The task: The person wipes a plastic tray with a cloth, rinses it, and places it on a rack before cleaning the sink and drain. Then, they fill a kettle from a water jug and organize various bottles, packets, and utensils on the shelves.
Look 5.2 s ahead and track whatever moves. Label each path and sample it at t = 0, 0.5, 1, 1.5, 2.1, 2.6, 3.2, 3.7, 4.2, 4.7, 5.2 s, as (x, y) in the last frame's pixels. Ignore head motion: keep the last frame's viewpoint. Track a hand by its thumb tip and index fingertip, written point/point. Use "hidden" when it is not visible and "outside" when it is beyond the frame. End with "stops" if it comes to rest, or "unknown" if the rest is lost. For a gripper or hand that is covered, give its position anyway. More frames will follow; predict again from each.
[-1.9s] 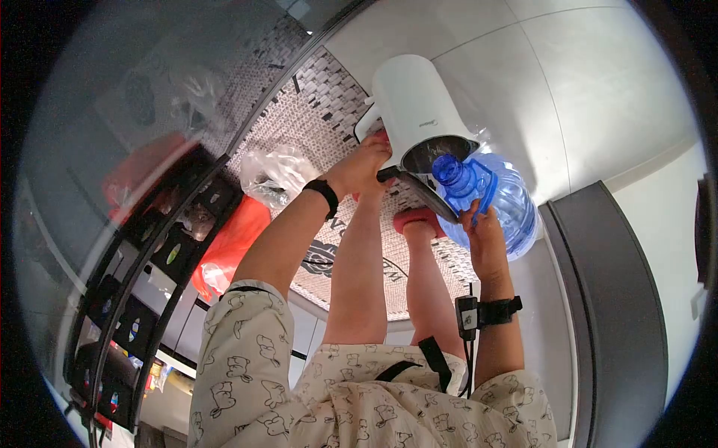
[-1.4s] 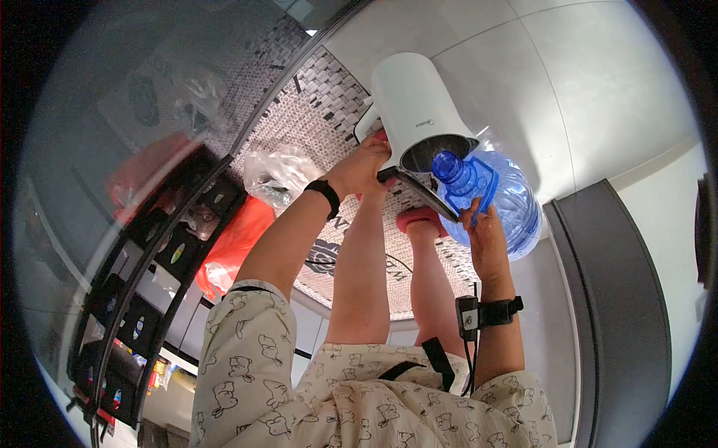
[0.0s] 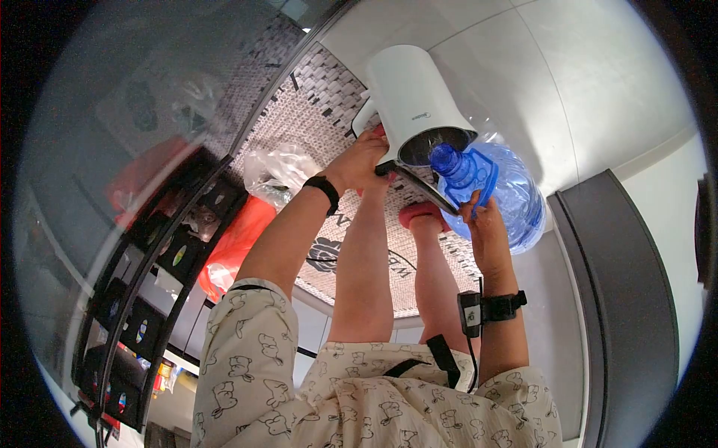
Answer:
white electric kettle: (415, 108) (416, 107) (415, 107) (417, 107) (417, 106) (418, 106) (417, 106) (426, 132) (482, 210) (495, 237) (472, 266)
blue water jug: (498, 195) (497, 194) (496, 194) (497, 195) (498, 195) (498, 196) (498, 196) (503, 207) (527, 252) stops
left hand: (387, 178)/(395, 155) (389, 185)/(399, 152) (389, 184)/(394, 149) (386, 183)/(395, 151) (384, 178)/(391, 155) (385, 181)/(394, 148) (384, 180)/(391, 149) (389, 195)/(400, 168) (431, 266)/(439, 245) (441, 287)/(446, 265) (416, 326)/(422, 301)
right hand: (477, 206)/(471, 202) (476, 208)/(472, 202) (474, 209)/(471, 203) (474, 208)/(470, 202) (479, 207)/(472, 201) (475, 210)/(472, 203) (477, 211)/(471, 202) (489, 240)/(482, 230) (524, 319)/(520, 319) (535, 330)/(530, 328) (524, 327)/(522, 321)

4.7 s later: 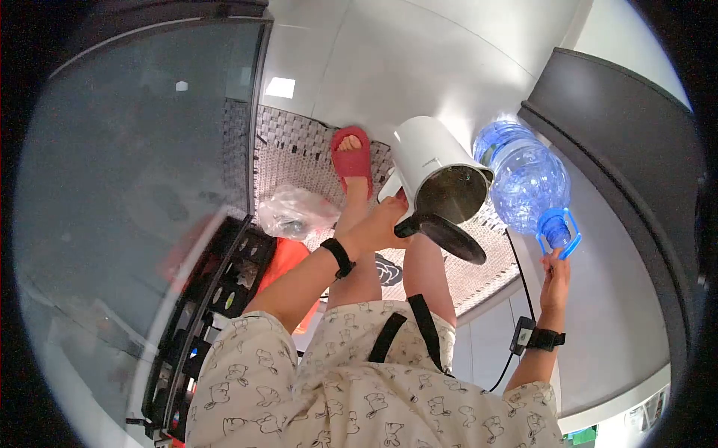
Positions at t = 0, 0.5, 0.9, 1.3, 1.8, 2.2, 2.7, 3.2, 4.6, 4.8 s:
white electric kettle: (439, 170) (403, 200) (366, 290) outside hidden hidden hidden hidden hidden hidden
blue jug cap: hidden hidden hidden (581, 420) (581, 420) (581, 420) (579, 423) (580, 420) outside outside
left hand: (407, 241)/(403, 218) (374, 280)/(374, 254) (320, 388)/(319, 343) outside unknown
right hand: (557, 254)/(552, 255) (555, 261)/(553, 256) (474, 315)/(471, 299) (487, 433)/(498, 388) outside (566, 442)/(583, 438) (567, 424)/(586, 423) (572, 421)/(586, 420) outside outside

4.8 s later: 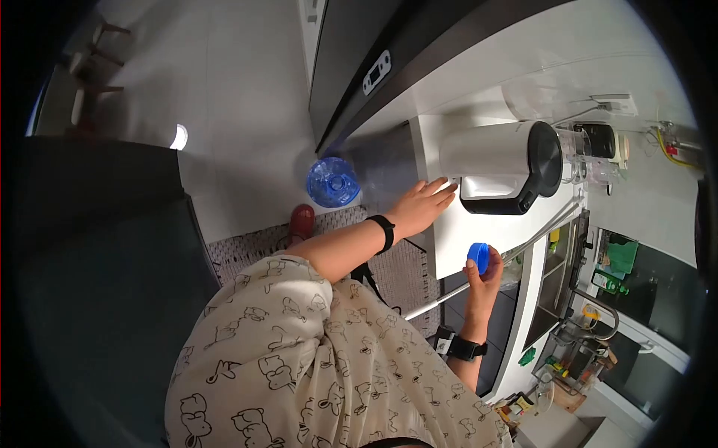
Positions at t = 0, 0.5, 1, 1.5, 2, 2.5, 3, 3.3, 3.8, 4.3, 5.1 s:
blue jug cap: (479, 258) (373, 228) (333, 182) (339, 184) (333, 182) (334, 181) (337, 185) (337, 185) (337, 185) (337, 185) hidden
flat mop with metal pole: (518, 249) (518, 249) (518, 249) (518, 249) (518, 249) (518, 249) (518, 249) (518, 249) (518, 249) (513, 314) (505, 370)
left hand: (435, 206)/(450, 193) (314, 188)/(317, 176) (257, 257)/(256, 254) (263, 257)/(263, 255) (268, 254)/(269, 251) (269, 249)/(269, 247) (269, 246)/(269, 244) (264, 228)/(265, 227) (251, 223)/(249, 220) (330, 281)/(329, 275) (500, 391)/(503, 378)
right hand: (469, 260)/(487, 248) (366, 237)/(385, 216) (331, 193)/(343, 178) (333, 185)/(348, 186) (336, 193)/(342, 176) (335, 190)/(343, 179) (331, 186)/(316, 206) (334, 195)/(337, 198) (471, 271)/(473, 279) (462, 353)/(457, 352) (412, 421)/(404, 427)

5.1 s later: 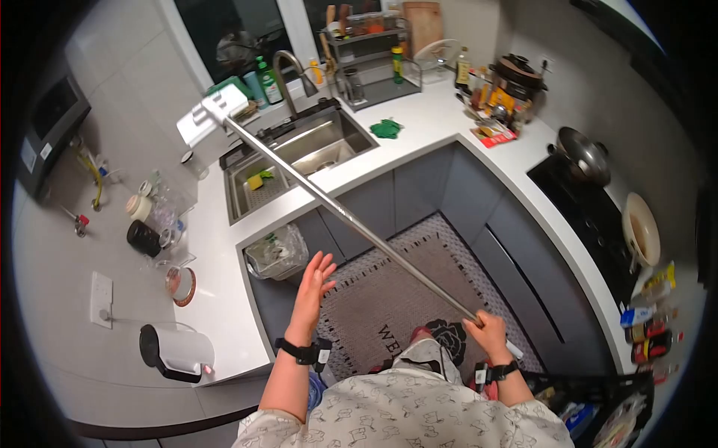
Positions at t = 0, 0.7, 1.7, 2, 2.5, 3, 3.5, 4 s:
flat mop with metal pole: (348, 217) (374, 174) (365, 143) (354, 137) stops
amber sauce bottle with orange label: (479, 92) (479, 92) (475, 86) (484, 96) (425, 69) (391, 72) stops
left hand: (319, 270)/(321, 254) (300, 198)/(305, 199) (308, 178)/(317, 186) (313, 172)/(316, 184) (294, 132)/(292, 136) (303, 120)/(304, 123) (318, 97)/(319, 102) (351, 91)/(350, 96)
right hand: (463, 321)/(479, 325) (419, 177)/(424, 174) (463, 79)/(473, 76) (477, 84)/(490, 79) (419, 58)/(427, 54) (382, 60)/(392, 53) (399, 63)/(404, 60) (465, 55)/(471, 54)

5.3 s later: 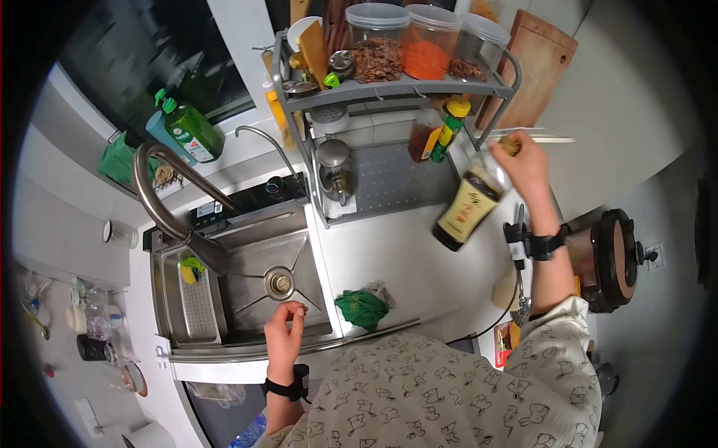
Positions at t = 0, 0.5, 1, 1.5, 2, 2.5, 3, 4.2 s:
square dark bottle with cream label: (473, 199) (410, 144) (402, 137) stops
cream spatula with grey handle: (515, 271) (515, 271) (515, 271) (514, 240) (516, 244) (486, 187) (474, 176) (449, 150)
steel ladle with brown handle: (547, 260) (547, 260) (547, 260) (547, 260) (547, 260) (547, 260) (547, 260) (447, 244)
steel skimmer with brown handle: (522, 283) (522, 283) (522, 283) hidden hidden hidden hidden (435, 246)
left hand: (300, 309)/(300, 309) (284, 313)/(284, 312) (311, 291)/(311, 294) (371, 284)/(370, 280) (359, 305)/(357, 298) (360, 317)/(357, 309) (368, 308)/(367, 300) (435, 261)/(434, 242)
right hand: (492, 142)/(509, 144) (406, 108)/(431, 107) (413, 119)/(428, 107) (512, 255)/(517, 255) (515, 249)/(521, 244) (487, 178)/(494, 177) (477, 180)/(484, 178) (449, 254)/(455, 235)

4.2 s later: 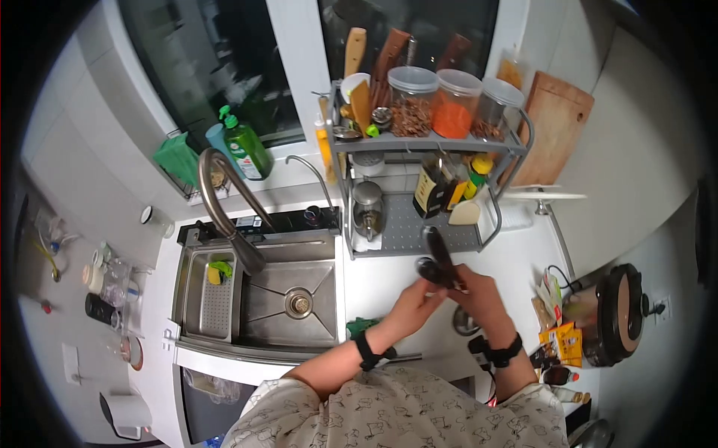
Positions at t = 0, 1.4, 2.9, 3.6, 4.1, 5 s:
steel ladle with brown handle: (451, 280) (431, 197) stops
steel skimmer with brown handle: (442, 283) (396, 243) (401, 201) stops
slim glass bottle with red label and gold cap: (570, 395) (570, 395) (570, 395) (565, 393) (530, 327) (495, 271)
left hand: (439, 292)/(440, 278) (399, 197)/(405, 193) (392, 232)/(386, 214) (390, 276)/(392, 266) (484, 342)/(495, 319) (467, 285)/(488, 305)
right hand: (452, 289)/(460, 273) (431, 220)/(436, 211) (535, 379)/(532, 385) (566, 390)/(568, 394) (554, 325)/(549, 310) (512, 231)/(519, 214)

